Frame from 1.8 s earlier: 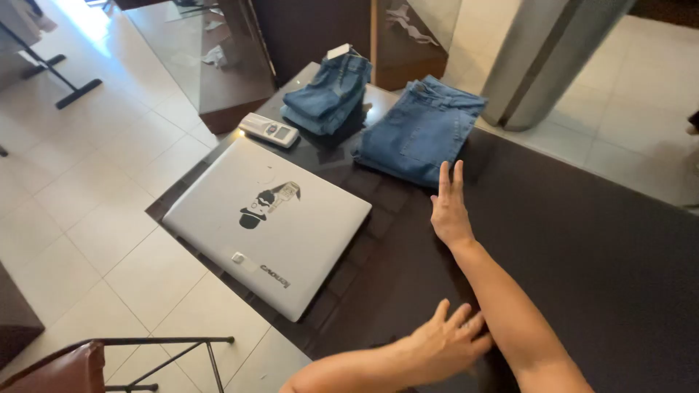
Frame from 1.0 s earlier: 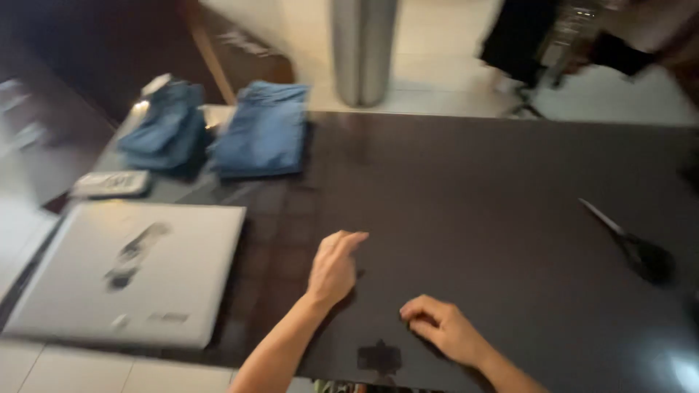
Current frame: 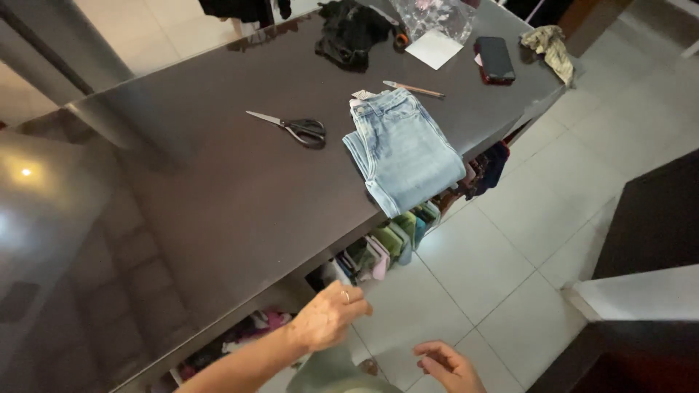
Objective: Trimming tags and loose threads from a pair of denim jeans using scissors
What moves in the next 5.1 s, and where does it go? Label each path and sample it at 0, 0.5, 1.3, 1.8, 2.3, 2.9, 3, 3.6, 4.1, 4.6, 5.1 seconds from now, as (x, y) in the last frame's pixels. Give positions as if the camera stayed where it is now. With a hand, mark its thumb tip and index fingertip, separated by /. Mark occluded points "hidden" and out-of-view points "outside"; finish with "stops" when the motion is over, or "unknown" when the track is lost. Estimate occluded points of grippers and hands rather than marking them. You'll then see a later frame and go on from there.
light blue jeans: (404, 153) (405, 158) (440, 205) (418, 329) (351, 330) (191, 232) (177, 206) (208, 214) stops
black-handled scissors: (292, 127) (292, 127) (292, 127) (292, 127) (292, 127) (292, 127) (292, 127) (292, 127) (292, 127) (299, 116) (309, 118)
left hand: (342, 316)/(367, 314) (358, 123)/(344, 122) (445, 252)/(450, 231) (421, 368)/(409, 334) outside outside outside (193, 217)/(168, 199) (189, 217)/(157, 197) (101, 193)/(111, 174) (105, 185)/(106, 192)
right hand: (425, 353)/(415, 352) (454, 261)/(444, 259) (467, 227)/(471, 207) (460, 332)/(475, 315) (409, 281)/(410, 272) (276, 128)/(283, 110) (233, 99)/(216, 84) (244, 207)/(227, 175) (258, 204)/(235, 177) (309, 118)/(302, 104) (327, 121)/(309, 111)

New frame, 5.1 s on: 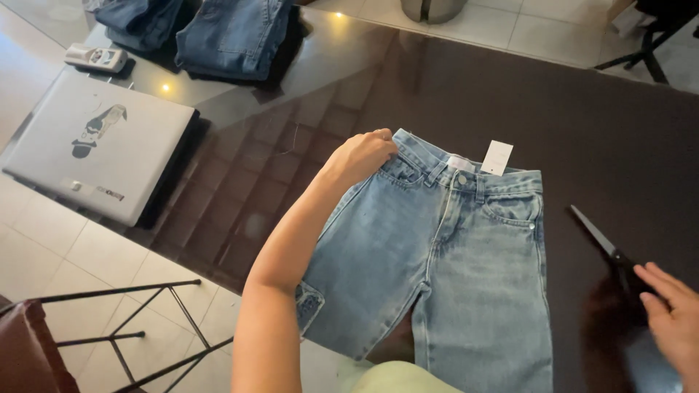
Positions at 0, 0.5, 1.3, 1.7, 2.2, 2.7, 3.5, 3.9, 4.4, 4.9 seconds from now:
black-handled scissors: (625, 265) (603, 234) (434, 193) (432, 189) (429, 184) (429, 184) (435, 186) (431, 186) stops
left hand: (383, 155)/(379, 163) (382, 148)/(383, 152) (385, 155)/(379, 151) (384, 154)/(380, 150) (379, 154)/(382, 151) (372, 148)/(374, 142) (380, 157)/(376, 159) (380, 154)/(378, 153) (378, 150)/(378, 147) (381, 160)/(379, 155)
right hand: (645, 294)/(638, 262) (608, 263)/(623, 227) (451, 218)/(440, 194) (446, 214)/(436, 193) (445, 207)/(432, 188) (447, 210)/(434, 191) (455, 211)/(441, 190) (449, 209)/(435, 190) stops

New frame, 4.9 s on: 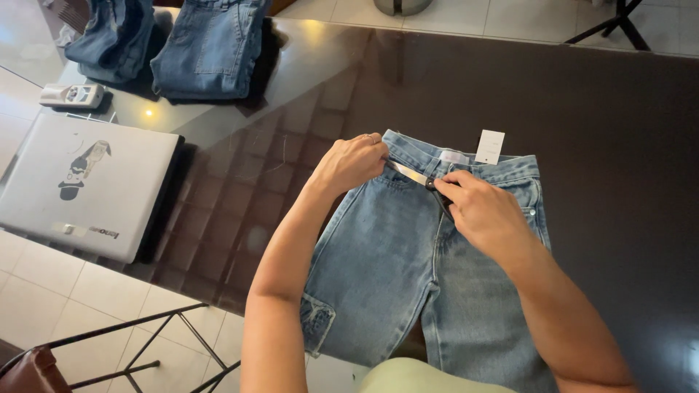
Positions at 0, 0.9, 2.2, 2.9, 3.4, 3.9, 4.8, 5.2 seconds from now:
black-handled scissors: (434, 186) (436, 185) (433, 187) (433, 187) (430, 186) (432, 181) (489, 158) (582, 170)
left hand: (380, 164)/(378, 159) (383, 158)/(378, 155) (383, 158)/(378, 155) (383, 157)/(377, 155) (384, 158)/(377, 155) (378, 149)/(376, 147) (321, 139)/(344, 112) (346, 144)/(371, 128)
right hand: (455, 207)/(439, 190) (457, 205)/(441, 188) (454, 211)/(437, 192) (454, 211)/(439, 192) (449, 210)/(433, 189) (452, 204)/(432, 185) (507, 180)/(493, 147) (588, 201)/(601, 152)

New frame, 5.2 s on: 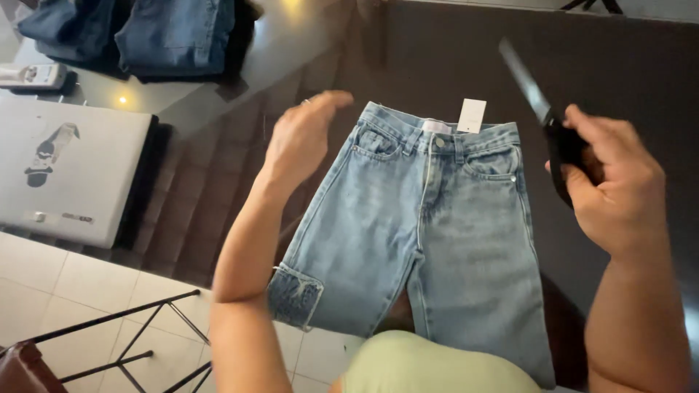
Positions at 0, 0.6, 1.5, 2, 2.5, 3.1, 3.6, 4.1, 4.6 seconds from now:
light blue jeans: (421, 229) (431, 256) (413, 281) (395, 287) stops
black-handled scissors: (555, 131) (515, 243) (467, 288) (442, 302) (405, 294) (389, 275) (393, 276) (421, 298) outside
left hand: (323, 116)/(348, 99) (421, 293)/(427, 247) (284, 266)/(291, 261) (268, 267)/(273, 261) (279, 272)/(280, 274) (295, 266)/(294, 262) (288, 255)/(288, 253) (277, 162)/(286, 161) (265, 153)/(276, 152)
right hand: (561, 162)/(572, 111) (523, 282)/(514, 262) (432, 350)/(424, 325) (402, 357)/(391, 329) (365, 347)/(352, 320) (361, 324)/(336, 299) (368, 325)/(347, 301) (379, 351)/(367, 328) outside

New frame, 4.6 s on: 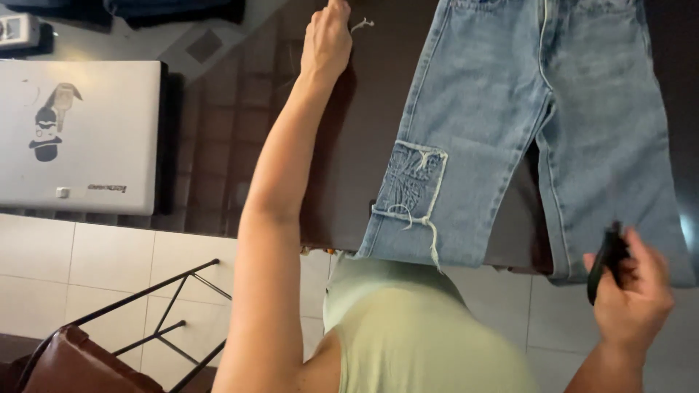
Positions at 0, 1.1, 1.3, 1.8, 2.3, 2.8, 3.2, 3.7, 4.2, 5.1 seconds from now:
light blue jeans: (541, 120) (539, 123) (596, 137) outside outside outside outside (622, 105) (629, 102) (629, 102)
black-handled scissors: (609, 249) outside outside outside outside outside outside outside outside outside
left hand: (334, 20)/(345, 18) (534, 127)/(543, 126) (582, 138)/(587, 112) (632, 167)/(647, 109) (697, 266)/(645, 156) outside outside/(670, 87) (542, 22)/outside (601, 39)/(622, 22) (630, 38)/(633, 21)
right hand: (590, 257)/(634, 232) outside outside (682, 185)/(677, 130) outside outside outside outside outside outside

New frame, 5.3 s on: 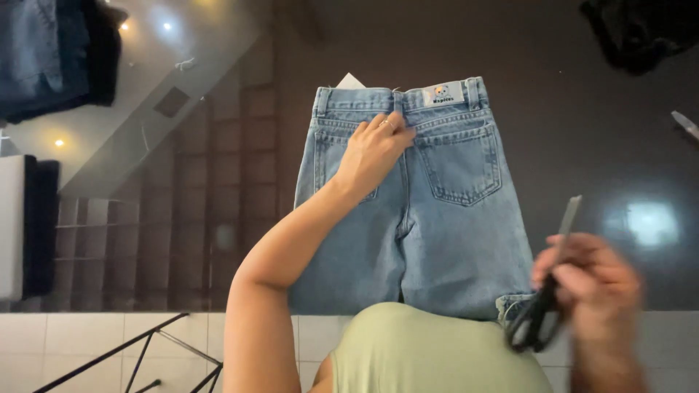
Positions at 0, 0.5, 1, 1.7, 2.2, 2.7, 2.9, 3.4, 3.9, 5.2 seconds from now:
black-handled scissors: (549, 284) (521, 289) (506, 244) (487, 191) (481, 174) (489, 172) (488, 172) (486, 171) (479, 165) (468, 153)
left hand: (403, 143)/(404, 141) (395, 133)/(402, 138) (401, 137)/(417, 128) (398, 131)/(401, 134) (397, 133)/(402, 137) (410, 135)/(408, 134) (410, 132)/(405, 136) (414, 129)/(408, 133) (396, 132)/(408, 136) (383, 131)/(402, 135)
right hand: (559, 268)/(556, 241) (513, 278)/(490, 257) (488, 262)/(482, 233) (506, 216)/(494, 184) (501, 199)/(488, 168) (512, 200)/(497, 165) (511, 200)/(497, 166) (508, 195)/(495, 163) (500, 191)/(488, 157) (501, 166)/(482, 154)

